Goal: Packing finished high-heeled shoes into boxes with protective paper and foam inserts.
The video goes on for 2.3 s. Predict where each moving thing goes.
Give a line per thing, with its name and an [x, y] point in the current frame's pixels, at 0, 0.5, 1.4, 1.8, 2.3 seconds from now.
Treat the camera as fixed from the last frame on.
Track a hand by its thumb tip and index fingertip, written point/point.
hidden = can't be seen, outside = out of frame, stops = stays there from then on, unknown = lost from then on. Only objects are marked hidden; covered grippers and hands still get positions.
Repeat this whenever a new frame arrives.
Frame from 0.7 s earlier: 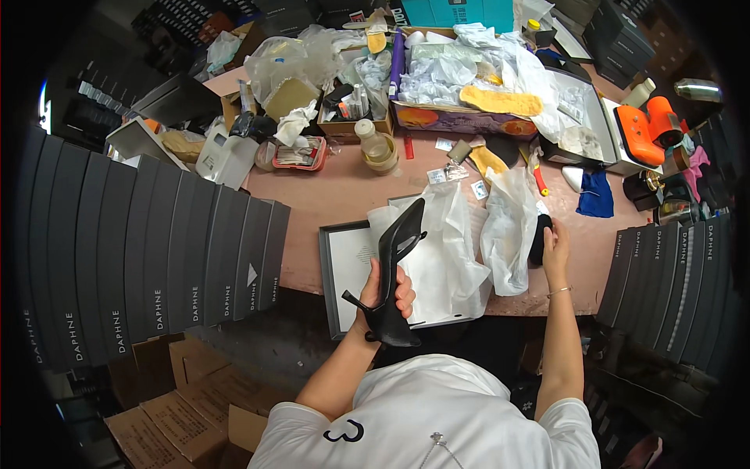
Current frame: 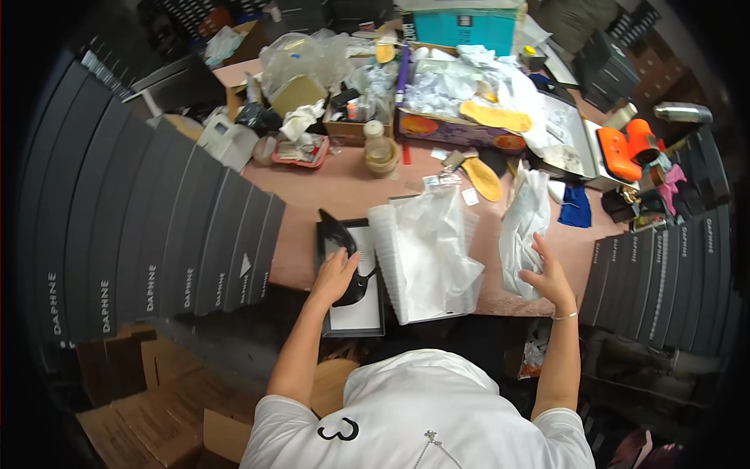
black high-heeled shoe: hidden hidden [500, 211] [430, 300] [384, 283]
white translucent shoe bag: [524, 232] [428, 238] [424, 218] [435, 226] [435, 226]
left hand: [358, 256]/[343, 253] [391, 280]/[393, 262] [441, 280]/[433, 261] [430, 262]/[448, 290] [368, 278]/[403, 279]
right hand: [524, 274]/[536, 233] [457, 274]/[468, 237] [524, 250]/[523, 245] [470, 279]/[464, 259] [390, 294]/[387, 253]

